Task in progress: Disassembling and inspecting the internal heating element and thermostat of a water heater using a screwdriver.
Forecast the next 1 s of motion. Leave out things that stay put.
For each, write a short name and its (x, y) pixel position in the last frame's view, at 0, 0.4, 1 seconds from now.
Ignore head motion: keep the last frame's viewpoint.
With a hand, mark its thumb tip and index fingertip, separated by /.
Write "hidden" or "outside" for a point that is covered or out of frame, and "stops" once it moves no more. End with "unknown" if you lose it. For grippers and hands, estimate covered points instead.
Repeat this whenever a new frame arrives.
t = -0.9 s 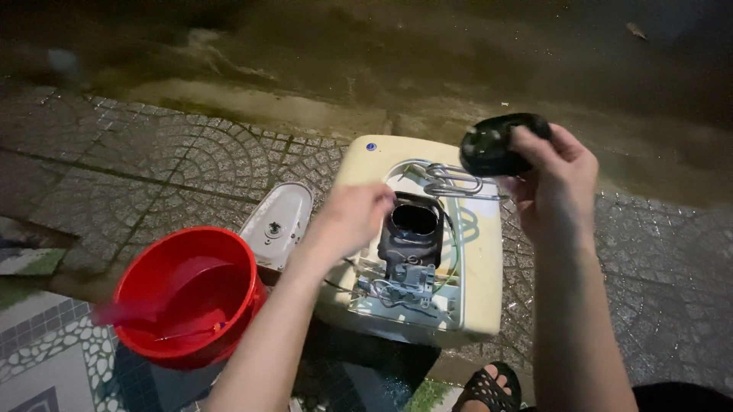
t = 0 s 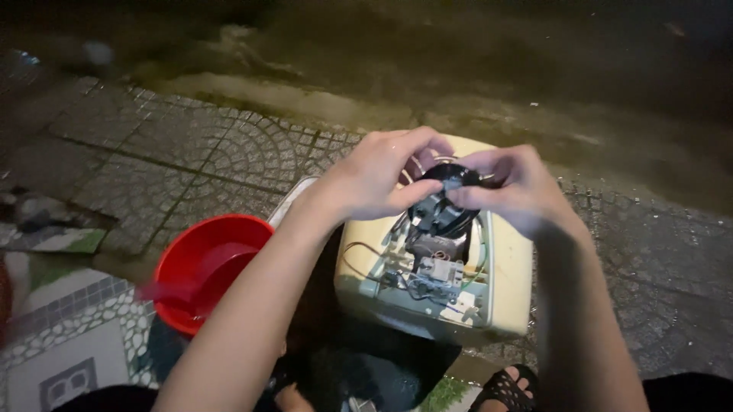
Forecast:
black oval rubber gasket: (444, 198) (436, 197) (419, 206)
left hand: (437, 187)/(444, 153) (431, 187)/(417, 176) (415, 190)/(434, 161)
right hand: (440, 201)/(437, 172) (431, 184)/(439, 163) (431, 187)/(430, 171)

